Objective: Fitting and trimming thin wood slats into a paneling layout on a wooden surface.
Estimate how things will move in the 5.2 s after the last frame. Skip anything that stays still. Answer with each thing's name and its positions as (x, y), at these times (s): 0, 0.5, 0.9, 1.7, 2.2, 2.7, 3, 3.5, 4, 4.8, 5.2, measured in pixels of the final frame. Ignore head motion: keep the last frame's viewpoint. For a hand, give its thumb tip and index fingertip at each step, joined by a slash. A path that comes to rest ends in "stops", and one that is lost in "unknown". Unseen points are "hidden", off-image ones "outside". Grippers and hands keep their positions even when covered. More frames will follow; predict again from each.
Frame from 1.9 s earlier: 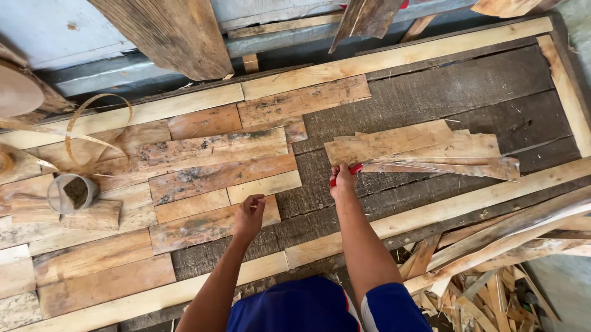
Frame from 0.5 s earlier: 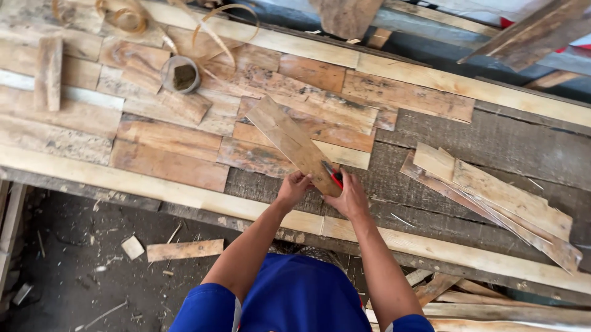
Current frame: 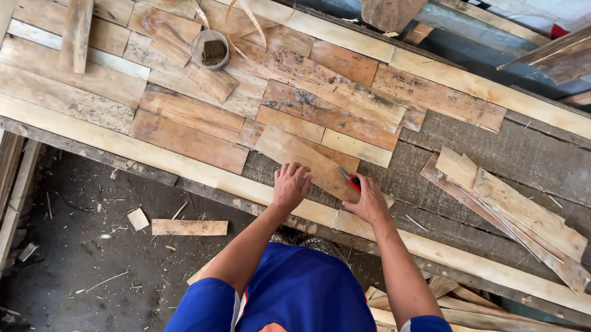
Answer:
red utility knife: (352, 180) (343, 183) (341, 183) (348, 186) (366, 177) stops
wide tan wood slat: (319, 169) (317, 184) stops
left hand: (311, 178)/(309, 170) (306, 193)/(304, 168) (304, 192)/(303, 168) (305, 192)/(304, 166) (306, 191)/(304, 165) (306, 191)/(306, 163) (307, 191)/(307, 164) (308, 191)/(307, 164) (308, 189)/(308, 163) stops
right hand: (344, 205)/(358, 173) (340, 212)/(350, 178) (339, 210)/(350, 176) (342, 204)/(355, 183) (363, 181)/(365, 175) stops

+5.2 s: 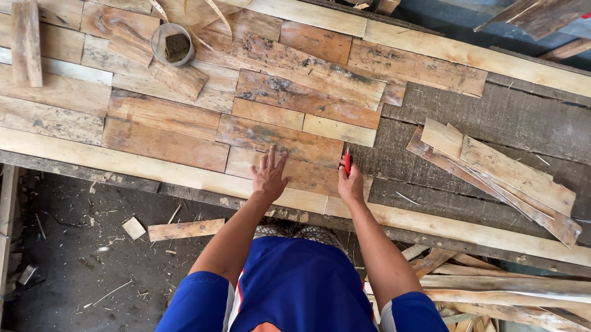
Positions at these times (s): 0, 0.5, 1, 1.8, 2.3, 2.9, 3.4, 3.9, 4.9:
red utility knife: (347, 160) (348, 162) (345, 160) (364, 167) (363, 167) (361, 167) (360, 169) (364, 170) (348, 162)
left hand: (289, 179)/(285, 152) (289, 179)/(285, 151) (292, 179)/(285, 146) (290, 178)/(284, 145) (292, 178)/(285, 145) (291, 177)/(284, 145) (280, 179)/(256, 146) stops
right hand: (342, 166)/(344, 158) (342, 167)/(345, 158) (339, 166)/(341, 160) (358, 172)/(364, 168) (357, 173)/(363, 167) (356, 173)/(363, 169) (355, 175)/(365, 166) (359, 176)/(365, 168) (342, 163)/(346, 162)

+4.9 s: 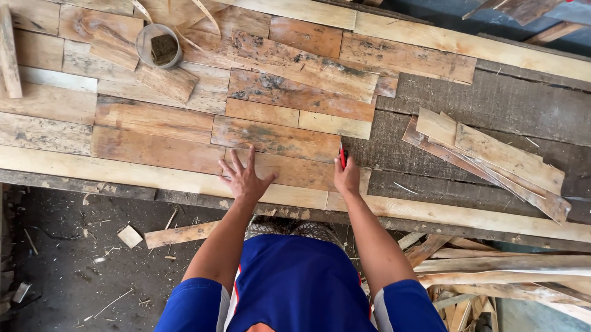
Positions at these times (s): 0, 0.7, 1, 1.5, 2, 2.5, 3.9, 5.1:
red utility knife: (342, 157) (341, 150) (341, 151) (343, 152) (351, 154) (351, 155) (410, 189) (438, 189)
wide tan wood slat: (297, 172) (299, 174) (297, 173) (298, 173) (299, 174) (299, 175) (284, 183) (284, 183)
left hand: (277, 178)/(253, 146) (276, 163)/(251, 143) (278, 164)/(263, 135) (280, 164)/(263, 135) (281, 165)/(266, 136) (282, 166)/(266, 137) (349, 188)/(339, 165) (404, 199)/(400, 188)
right hand: (336, 158)/(341, 158) (329, 153)/(344, 161) (328, 153)/(344, 162) (331, 155)/(344, 159) (336, 156)/(343, 162) (335, 156)/(344, 163) (403, 189)/(404, 190) (439, 195)/(443, 192)

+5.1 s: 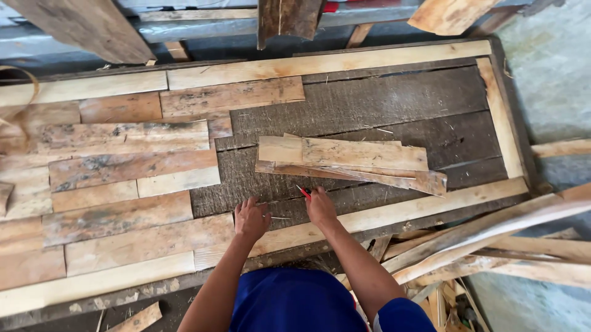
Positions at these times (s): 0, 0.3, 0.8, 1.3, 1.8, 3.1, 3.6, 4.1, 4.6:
red utility knife: (305, 193) (306, 194) (313, 188) (365, 148) (366, 151) (353, 123) (354, 90) (347, 84) (347, 83)
pale speckled wood slat: (364, 155) (364, 155) (364, 155) (368, 155) (374, 152) (360, 124) (365, 88) (359, 82) (358, 81)
left hand: (270, 215)/(266, 205) (271, 215)/(265, 207) (278, 190)/(274, 191) (311, 157)/(298, 155) (309, 155)/(308, 149) (292, 122)/(290, 116) (326, 109)/(319, 94) (329, 108)/(319, 92) (331, 108)/(319, 90)
right hand: (306, 198)/(311, 194) (307, 200)/(312, 196) (311, 195)/(319, 196) (358, 162)/(365, 143) (368, 161)/(371, 152) (356, 138)/(359, 106) (359, 104)/(359, 74) (353, 97)/(352, 69) (352, 96)/(351, 68)

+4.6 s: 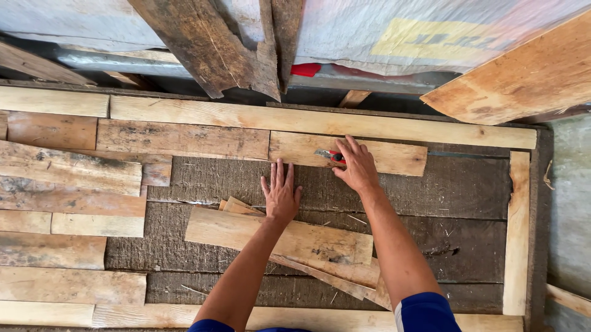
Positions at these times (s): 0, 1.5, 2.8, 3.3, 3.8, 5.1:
red utility knife: (331, 156) (333, 158) (326, 213) (312, 254) (303, 278) (261, 268)
pale wood slat with dark-stained end: (279, 239) (279, 239) (279, 239) (275, 255) (279, 267) (242, 252)
left hand: (299, 186)/(289, 163) (300, 186)/(289, 162) (284, 222)/(278, 215) (275, 252)/(269, 242) (268, 295)/(267, 258) (242, 277)/(237, 237)
right hand: (334, 173)/(340, 140) (334, 172)/(340, 144) (322, 218)/(324, 207) (311, 260)/(314, 249) (306, 305)/(310, 266) (264, 285)/(272, 244)

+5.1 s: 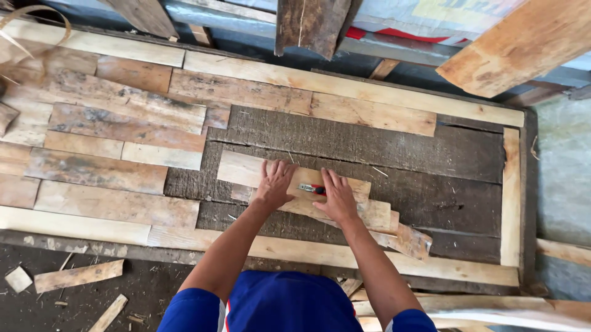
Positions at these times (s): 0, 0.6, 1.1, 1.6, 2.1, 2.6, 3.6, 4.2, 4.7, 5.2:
red utility knife: (313, 189) (316, 138) (314, 127) (315, 126) (315, 126) (315, 127) (329, 174) (326, 194) (319, 207) (322, 200)
pale wood slat with dark-stained end: (294, 181) (299, 135) (298, 126) stops
light tan wood slat with dark marks: (319, 207) (319, 207) (319, 207) (319, 207) (319, 207) (319, 207) (319, 207) (320, 211) (320, 209) (311, 192)
left hand: (294, 199)/(294, 163) (285, 149)/(287, 125) (273, 143)/(283, 119) (271, 141)/(284, 118) (274, 140)/(284, 117) (274, 138)/(284, 117) (296, 193)/(289, 169) (289, 228)/(288, 185) (284, 225)/(284, 186) (283, 190)/(248, 165)
right hand: (314, 205)/(325, 168) (319, 155)/(326, 122) (317, 145)/(323, 111) (317, 147)/(323, 112) (317, 144)/(322, 112) (317, 144)/(322, 113) (324, 178)/(329, 169) (322, 199)/(328, 193) (318, 231)/(326, 194) (316, 219)/(335, 185)

